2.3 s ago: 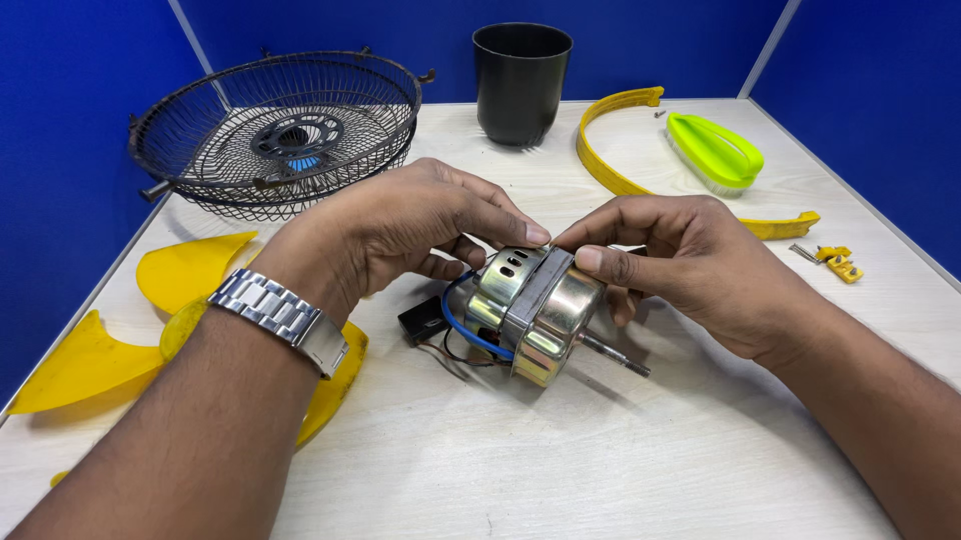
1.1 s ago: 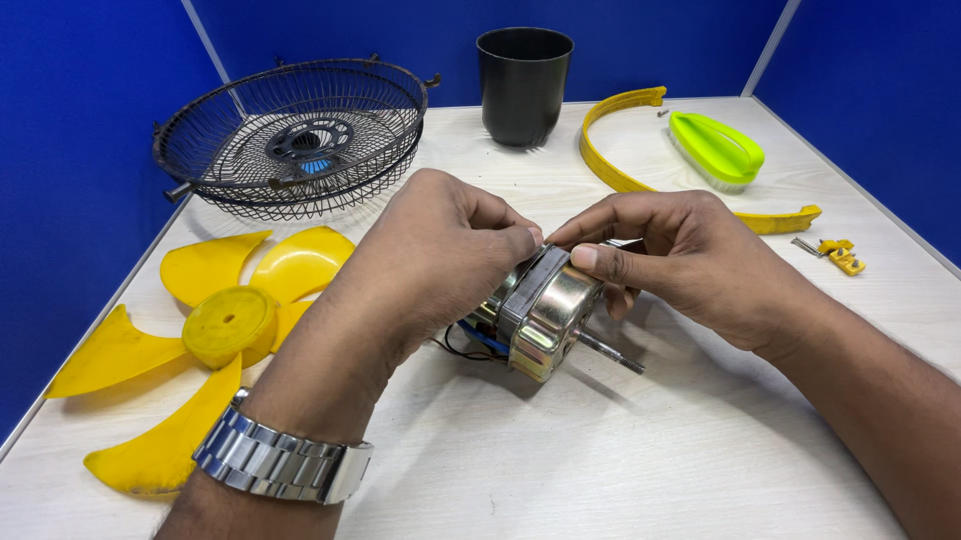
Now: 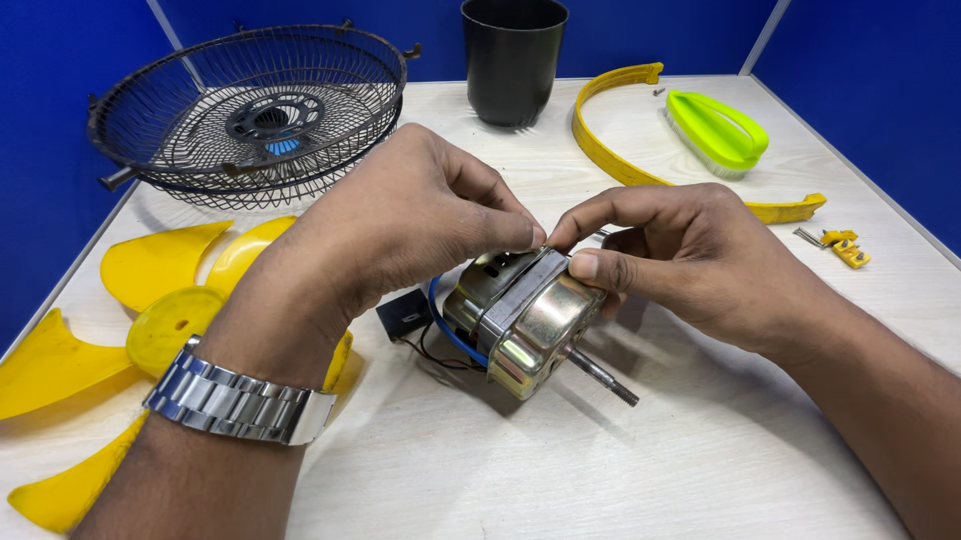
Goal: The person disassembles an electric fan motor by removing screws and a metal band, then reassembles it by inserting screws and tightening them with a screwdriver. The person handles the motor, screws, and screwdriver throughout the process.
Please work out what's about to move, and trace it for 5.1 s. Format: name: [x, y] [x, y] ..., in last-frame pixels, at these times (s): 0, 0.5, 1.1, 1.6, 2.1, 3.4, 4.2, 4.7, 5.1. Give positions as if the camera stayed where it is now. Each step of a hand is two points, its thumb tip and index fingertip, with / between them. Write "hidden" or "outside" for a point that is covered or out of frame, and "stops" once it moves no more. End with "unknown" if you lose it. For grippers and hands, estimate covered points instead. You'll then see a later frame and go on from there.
left hand: [528, 238]/[525, 235] [538, 235]/[534, 246] [536, 234]/[533, 247] [527, 230]/[528, 249] [537, 226]/[518, 245] [529, 230]/[547, 199] [513, 235]/[547, 145] stops

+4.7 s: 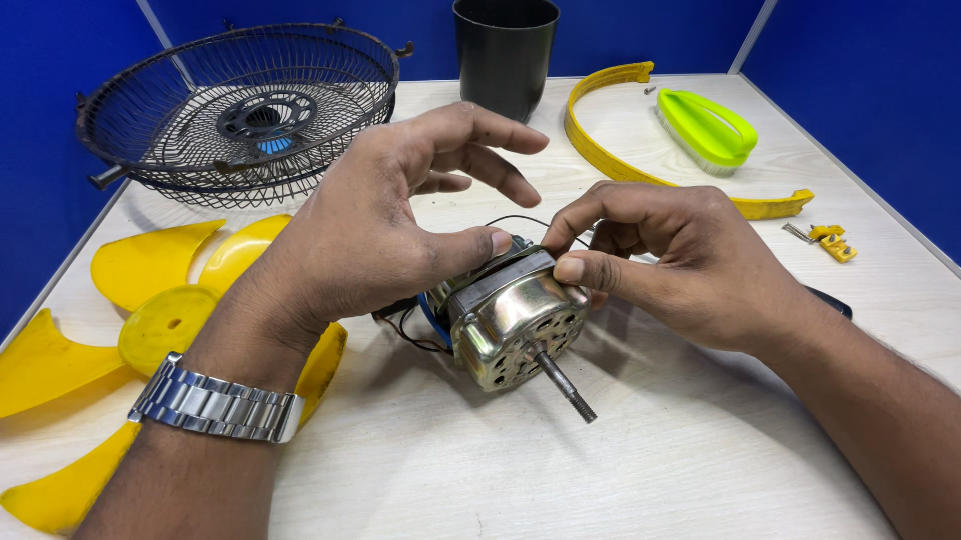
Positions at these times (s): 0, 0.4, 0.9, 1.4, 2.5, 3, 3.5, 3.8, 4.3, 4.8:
metal fan motor: [509, 314] [509, 313] [510, 311] [509, 312] [511, 310] [512, 310] [512, 308] [511, 311] [534, 319] [539, 316]
left hand: [511, 241]/[538, 148] [505, 246]/[540, 147] [504, 245]/[545, 161] [507, 243]/[551, 144] [494, 245]/[551, 135] [482, 233]/[548, 154] [486, 231]/[551, 142] [498, 245]/[549, 179] [522, 271]/[496, 255] [526, 276]/[494, 262]
right hand: [564, 272]/[552, 253] [564, 271]/[555, 252] [564, 273]/[554, 252] [564, 273]/[555, 252] [561, 272]/[552, 251] [566, 266]/[564, 244] [565, 267]/[566, 251] [565, 259]/[559, 246] [561, 249]/[572, 259] [566, 244]/[558, 249]

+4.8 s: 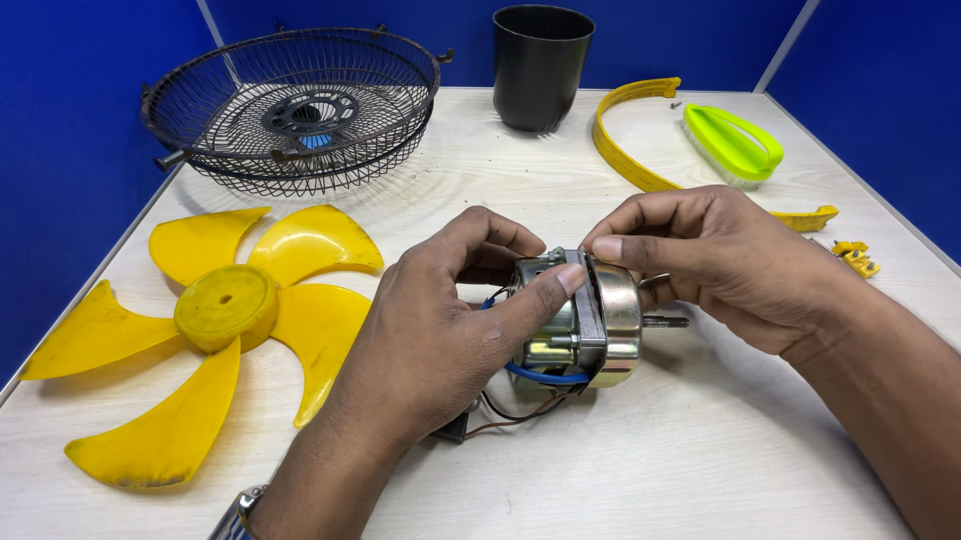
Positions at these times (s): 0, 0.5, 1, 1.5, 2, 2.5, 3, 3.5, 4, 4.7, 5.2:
metal fan motor: [577, 320] [578, 323] [581, 330] [582, 333] [583, 335] stops
left hand: [571, 280]/[534, 264] [574, 284]/[542, 263] [579, 286]/[558, 267] [583, 288]/[561, 268] [581, 291]/[563, 273] [579, 287]/[565, 263] [578, 284]/[563, 249] [578, 286]/[562, 251] [590, 284]/[577, 257] [584, 293]/[576, 276] [578, 295]/[570, 277]
right hand: [606, 251]/[596, 255] [604, 253]/[595, 247] [619, 265]/[607, 254] [622, 266]/[611, 261] [623, 269]/[612, 261] stops

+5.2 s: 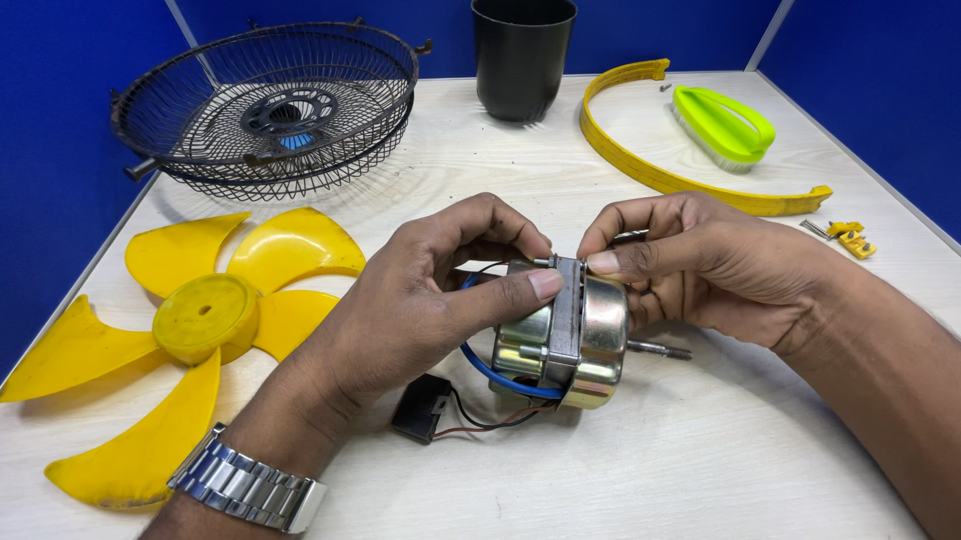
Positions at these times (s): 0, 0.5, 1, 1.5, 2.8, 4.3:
black-handled screwdriver: hidden [640, 234] [640, 234] [757, 252] [764, 305] [769, 299]
left hand: [552, 287]/[547, 269] [539, 265]/[536, 272] [541, 258]/[539, 266] [543, 256]/[544, 265] [545, 260]/[543, 264] [546, 265]/[544, 267]
right hand: [604, 262]/[596, 256] [602, 263]/[596, 258] [689, 263]/[714, 229] [784, 278]/[749, 225] [759, 348]/[716, 296] [781, 289]/[778, 268]

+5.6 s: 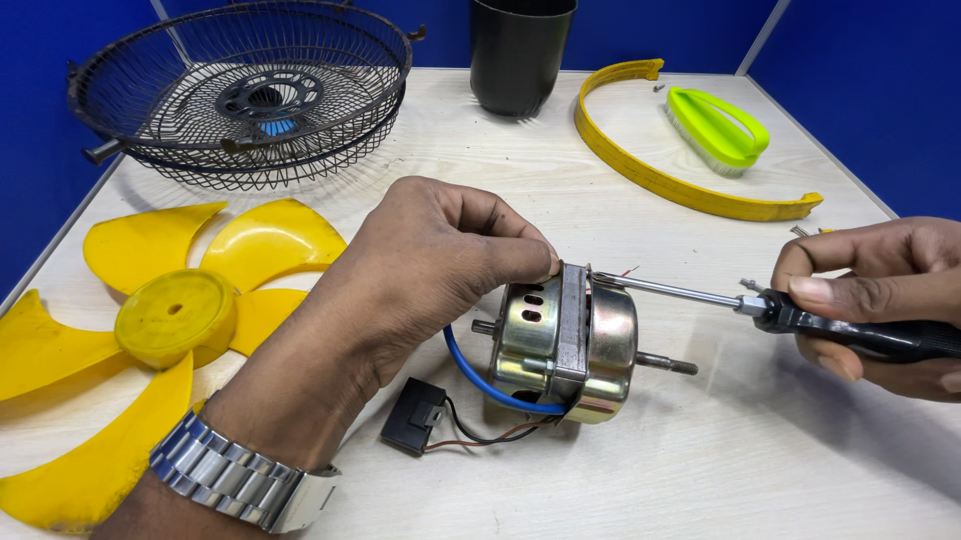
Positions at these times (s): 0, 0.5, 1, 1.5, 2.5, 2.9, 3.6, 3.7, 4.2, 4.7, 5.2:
right hand: [779, 281]/[796, 313] [799, 334]/[795, 284] [800, 317]/[790, 306] [796, 288]/[788, 333] [825, 326]/[825, 330] [837, 317]/[825, 312] [850, 338]/[842, 315] [845, 344]/[845, 329] [847, 360]/[838, 317] [877, 325]/[829, 303] [903, 306]/[844, 350]

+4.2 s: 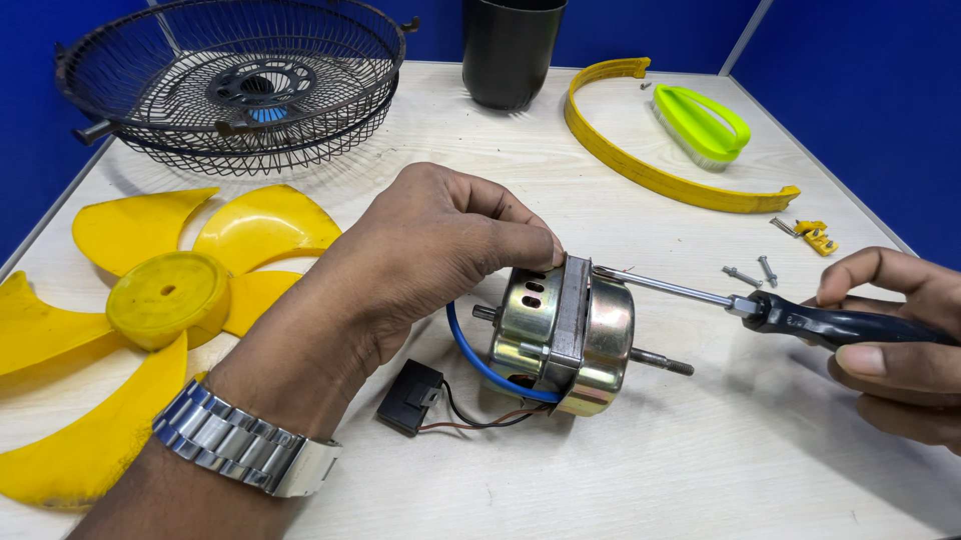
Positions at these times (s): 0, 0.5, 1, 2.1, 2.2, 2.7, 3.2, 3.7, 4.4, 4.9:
black-handled screwdriver: [772, 314] [769, 317] [773, 324] [780, 325] [781, 324] [767, 323] [764, 316] [767, 317] [765, 320] [751, 334]
right hand: [829, 353]/[821, 312] [858, 319]/[813, 298] [882, 301]/[827, 344] [865, 359]/[862, 353] [879, 334]/[852, 349] [880, 320]/[838, 365] [830, 351]/[843, 334] [835, 339]/[824, 335] [849, 323]/[828, 339] [827, 371]/[823, 354]

